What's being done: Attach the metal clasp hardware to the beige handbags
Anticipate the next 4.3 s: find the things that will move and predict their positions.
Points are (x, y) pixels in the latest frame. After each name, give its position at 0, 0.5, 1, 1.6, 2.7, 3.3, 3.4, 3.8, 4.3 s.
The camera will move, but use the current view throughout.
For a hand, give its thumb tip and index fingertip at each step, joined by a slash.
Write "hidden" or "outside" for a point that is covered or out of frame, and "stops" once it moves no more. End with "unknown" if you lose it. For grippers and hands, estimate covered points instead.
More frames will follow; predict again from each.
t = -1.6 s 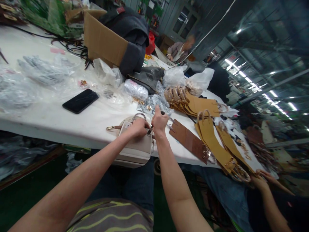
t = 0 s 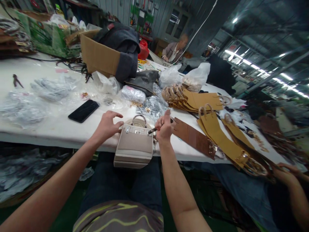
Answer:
beige handbag panel with metal fittings: (135, 145) (131, 146) (131, 146) (130, 148) stops
slim dark hand tool: (160, 126) (138, 123) (130, 124) (135, 122) (131, 124) (131, 123) (133, 122) (132, 117) (129, 124)
left hand: (123, 123)/(124, 119) (126, 130)/(127, 127) (126, 131)/(125, 132) stops
right hand: (168, 109)/(164, 124) (141, 108)/(138, 123) (129, 111)/(130, 125) (136, 107)/(136, 122) (131, 106)/(132, 120) (132, 107)/(133, 120) (134, 102)/(136, 116) (132, 97)/(135, 110) (132, 108)/(132, 122)

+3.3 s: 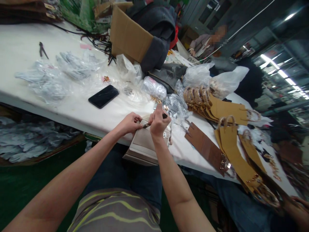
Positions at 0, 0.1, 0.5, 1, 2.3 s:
beige handbag panel with metal fittings: (144, 144) (145, 146) (145, 146) (144, 146) (150, 144)
slim dark hand tool: (155, 121) (156, 120) (154, 114) (153, 123) (181, 129)
right hand: (160, 104)/(157, 118) (163, 99)/(161, 115) (160, 91)/(159, 107) (162, 106)/(156, 121) (179, 130)/(179, 132)

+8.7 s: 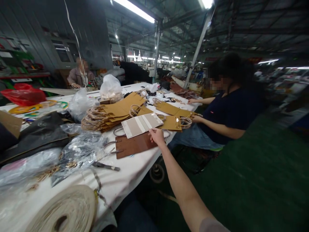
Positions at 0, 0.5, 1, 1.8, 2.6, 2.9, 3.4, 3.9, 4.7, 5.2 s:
beige handbag panel with metal fittings: (142, 124) (145, 131) stops
beige handbag panel with brown backing: (137, 144) (139, 145) (145, 158) (139, 169) (123, 132) (129, 140) (118, 202) outside outside outside
right hand: (152, 131)/(152, 133) (162, 140)/(165, 141) (167, 168)/(167, 168) unknown

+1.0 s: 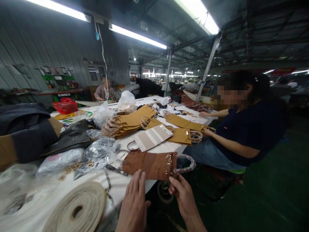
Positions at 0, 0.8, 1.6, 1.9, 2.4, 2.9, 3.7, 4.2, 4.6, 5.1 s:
beige handbag panel with brown backing: (150, 165) (144, 176) (133, 136) (136, 141) (125, 187) outside outside outside outside outside
left hand: (138, 197)/(143, 175) (145, 191)/(151, 179) (125, 125)/(128, 131) (116, 137)/(122, 138) (106, 188)/(114, 176) unknown

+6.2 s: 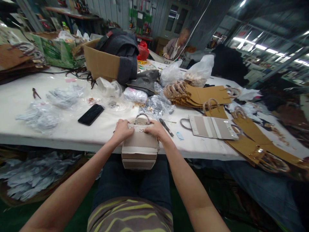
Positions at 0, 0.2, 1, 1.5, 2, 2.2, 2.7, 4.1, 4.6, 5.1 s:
small metal clasp plate: hidden hidden hidden hidden hidden hidden hidden (116, 104) (145, 112) (140, 130)
left hand: (133, 129)/(130, 125) (136, 131)/(133, 122) (138, 130)/(139, 126) stops
right hand: (145, 131)/(145, 125) (145, 131)/(146, 125) (153, 129)/(150, 125) (152, 130)/(150, 125) (151, 130)/(150, 124) (152, 130)/(151, 125) (152, 130)/(150, 126) (118, 107)/(116, 106) (143, 112)/(144, 111) (144, 130)/(140, 130)

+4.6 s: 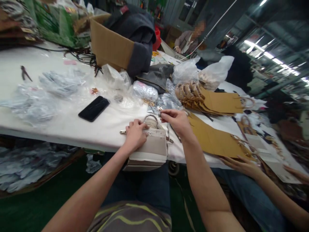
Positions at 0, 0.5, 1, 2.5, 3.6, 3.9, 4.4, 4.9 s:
small metal clasp plate: (160, 114) (150, 132) (150, 131) (150, 133) (152, 135) (151, 134) (152, 135) (153, 136)
right hand: (159, 114)/(158, 113) (154, 133)/(151, 133) (153, 132)/(150, 132) (154, 132)/(150, 132) (158, 135)/(152, 132) (153, 134)/(151, 134) (159, 139)/(156, 140) (157, 140)/(154, 140)

